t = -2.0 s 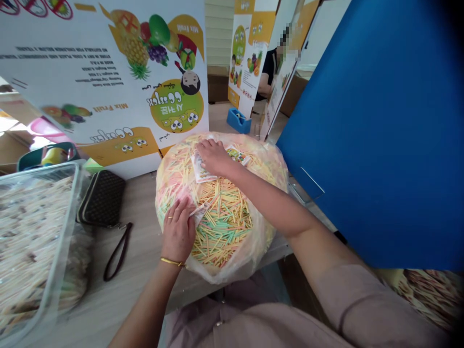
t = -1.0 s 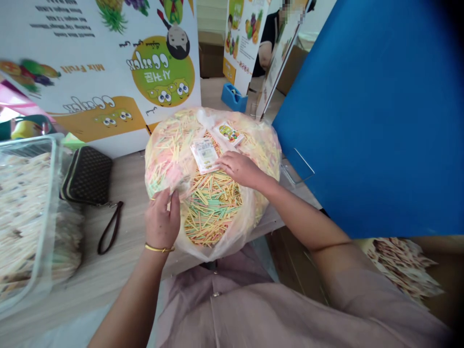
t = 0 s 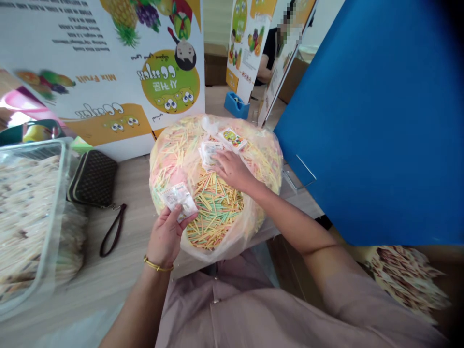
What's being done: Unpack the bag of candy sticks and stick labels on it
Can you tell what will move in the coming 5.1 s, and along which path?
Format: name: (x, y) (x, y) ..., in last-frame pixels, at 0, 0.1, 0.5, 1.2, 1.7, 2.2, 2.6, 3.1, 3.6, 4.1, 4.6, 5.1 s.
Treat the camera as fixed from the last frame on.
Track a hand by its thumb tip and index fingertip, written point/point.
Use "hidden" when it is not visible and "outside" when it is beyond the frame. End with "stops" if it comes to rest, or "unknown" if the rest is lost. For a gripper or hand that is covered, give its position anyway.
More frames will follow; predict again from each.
small white printed sachet: (180, 200) (181, 201) (186, 210) (178, 207) (191, 205) (196, 205) (202, 203) (205, 202) (208, 204) (207, 206) (207, 208) (184, 204)
left hand: (183, 203)/(184, 198) (184, 204)/(185, 200) (188, 214)/(191, 210) (178, 212)/(182, 209) (190, 207)/(193, 204) (196, 205)/(199, 204) (201, 207)/(202, 205) (202, 208)/(204, 207) (204, 210)/(208, 209) (203, 209)/(207, 207) (202, 210)/(205, 205) (184, 208)/(187, 202)
right hand: (212, 166)/(211, 158) (216, 165)/(213, 161) (218, 228)/(219, 226) (210, 222)/(207, 223) (214, 197)/(214, 207) (217, 184)/(219, 190) (207, 195)/(209, 195) (207, 207)/(206, 201) (215, 163)/(214, 189) (207, 177)/(193, 192) (202, 192)/(193, 185) (213, 195)/(216, 201)

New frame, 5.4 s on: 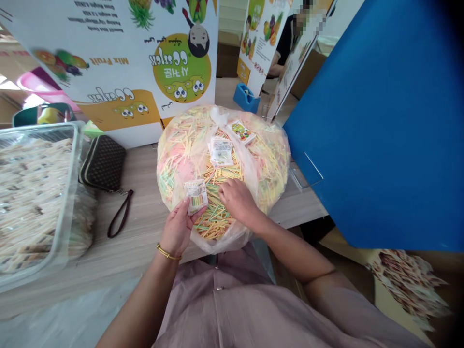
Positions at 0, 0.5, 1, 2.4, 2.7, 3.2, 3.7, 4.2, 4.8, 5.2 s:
colourful fruit-print sachet: (241, 131) (241, 131) (241, 131) (246, 117) (160, 139) (137, 191) stops
small white printed sachet: (196, 195) (209, 196) (213, 201) (182, 192) (97, 217) (129, 226) (140, 201) stops
left hand: (192, 196)/(196, 192) (205, 203)/(210, 199) (206, 203)/(210, 201) (182, 196)/(182, 191) (106, 217)/(103, 219) (130, 229)/(132, 227) (145, 205)/(139, 205) (144, 205)/(137, 211) (198, 201)/(204, 200) (203, 192)/(205, 193)
right hand: (220, 192)/(219, 196) (222, 183)/(217, 188) (211, 180)/(199, 177) (255, 116)/(259, 110) (170, 148)/(174, 142) (145, 179)/(147, 181) (203, 192)/(202, 195) (236, 181)/(237, 186) (230, 162)/(227, 165) (214, 199)/(216, 202)

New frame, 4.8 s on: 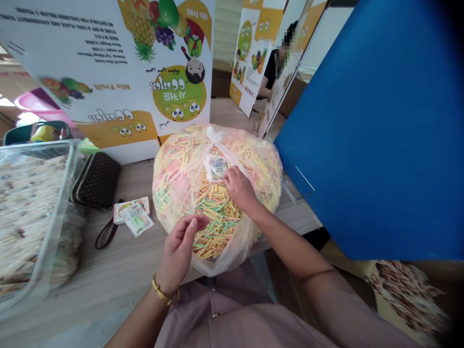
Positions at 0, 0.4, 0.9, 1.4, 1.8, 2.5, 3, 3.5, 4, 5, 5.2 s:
small white printed sachet: hidden (198, 211) (187, 210) (190, 211) (199, 211) (206, 211) (210, 216) (211, 216) (209, 217) stops
left hand: (195, 219)/(202, 217) (201, 209)/(202, 209) (188, 212)/(186, 207) (191, 212)/(192, 210) (200, 214)/(201, 214) (202, 218)/(205, 217) (205, 217)/(209, 215) (212, 220)/(213, 215) (212, 221)/(212, 213) (208, 222)/(210, 213) (206, 221)/(211, 213)
right hand: (226, 177)/(223, 180) (211, 215)/(213, 218) (209, 217)/(210, 215) (221, 206)/(216, 206) (219, 196)/(219, 199) (222, 180)/(223, 203) (209, 187)/(209, 209) (204, 197)/(202, 206) (210, 209)/(207, 205) (214, 202)/(212, 207) (216, 202)/(212, 209)

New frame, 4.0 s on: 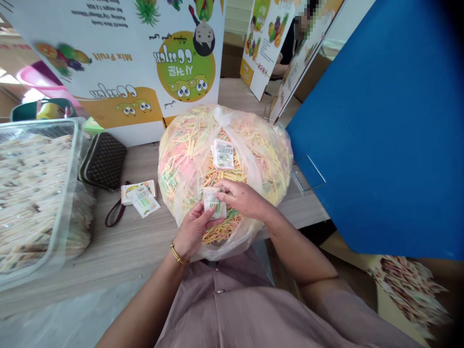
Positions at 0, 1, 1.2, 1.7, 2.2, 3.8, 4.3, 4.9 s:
small white printed sachet: (215, 202) (214, 203) (213, 204) (213, 200) (209, 202) hidden (144, 203) (145, 203)
left hand: (217, 206)/(217, 198) (213, 207)/(216, 198) (212, 205)/(217, 198) (213, 209)/(216, 198) (207, 203)/(211, 199) unknown
right hand: (216, 194)/(212, 191) (221, 187)/(218, 192) (223, 187)/(218, 194) (217, 194)/(222, 199) (232, 178)/(232, 180) (231, 172)/(230, 176) (233, 158)/(235, 160) (216, 189)/(216, 196)

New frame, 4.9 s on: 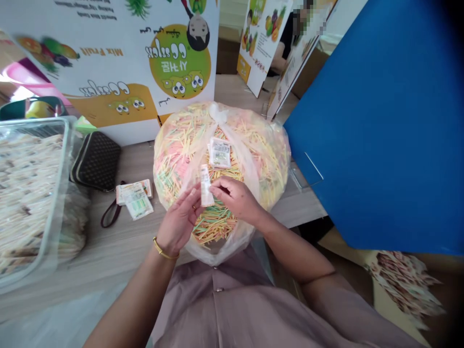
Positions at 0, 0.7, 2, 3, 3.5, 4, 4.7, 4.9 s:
small white printed sachet: (207, 187) (186, 197) (204, 193) (216, 194) (213, 194) (213, 199) (202, 199) (116, 196)
left hand: (197, 190)/(201, 185) (186, 198)/(186, 192) (202, 195)/(206, 195) (210, 202)/(213, 198) (207, 199)/(212, 197) (214, 202)/(216, 197) (195, 203)/(199, 201) (126, 205)/(127, 203)
right hand: (212, 188)/(213, 195) (216, 205)/(216, 200) (228, 179)/(224, 178) (233, 154)/(217, 181) (213, 172)/(199, 184) (214, 173)/(203, 181) (222, 172)/(212, 168) (227, 170)/(219, 171)

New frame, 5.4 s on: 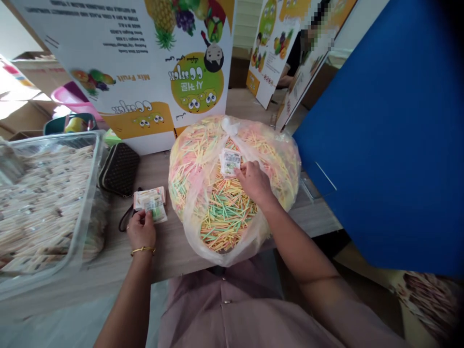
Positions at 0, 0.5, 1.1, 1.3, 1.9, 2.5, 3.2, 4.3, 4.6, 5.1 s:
small white printed sachet: (149, 202) (147, 204) (157, 211) stops
small white printed sachet: hidden (235, 162) (237, 162) (211, 192) (194, 201) (200, 203) (216, 202) stops
left hand: (149, 212)/(148, 213) (147, 211)/(145, 214) (148, 203)/(138, 197) (199, 197)/(198, 185) (195, 200)/(194, 192) (201, 203)/(201, 198) (217, 205)/(217, 205) (217, 205)/(215, 207) (218, 207)/(219, 206) (219, 207)/(215, 208)
right hand: (236, 169)/(240, 169) (236, 167)/(241, 171) (240, 169)/(242, 180) (219, 191)/(229, 202) (226, 211)/(224, 209) (235, 188)/(233, 190) (235, 184)/(234, 185) (225, 199)/(224, 190) (223, 201)/(224, 197) (223, 204)/(223, 199)

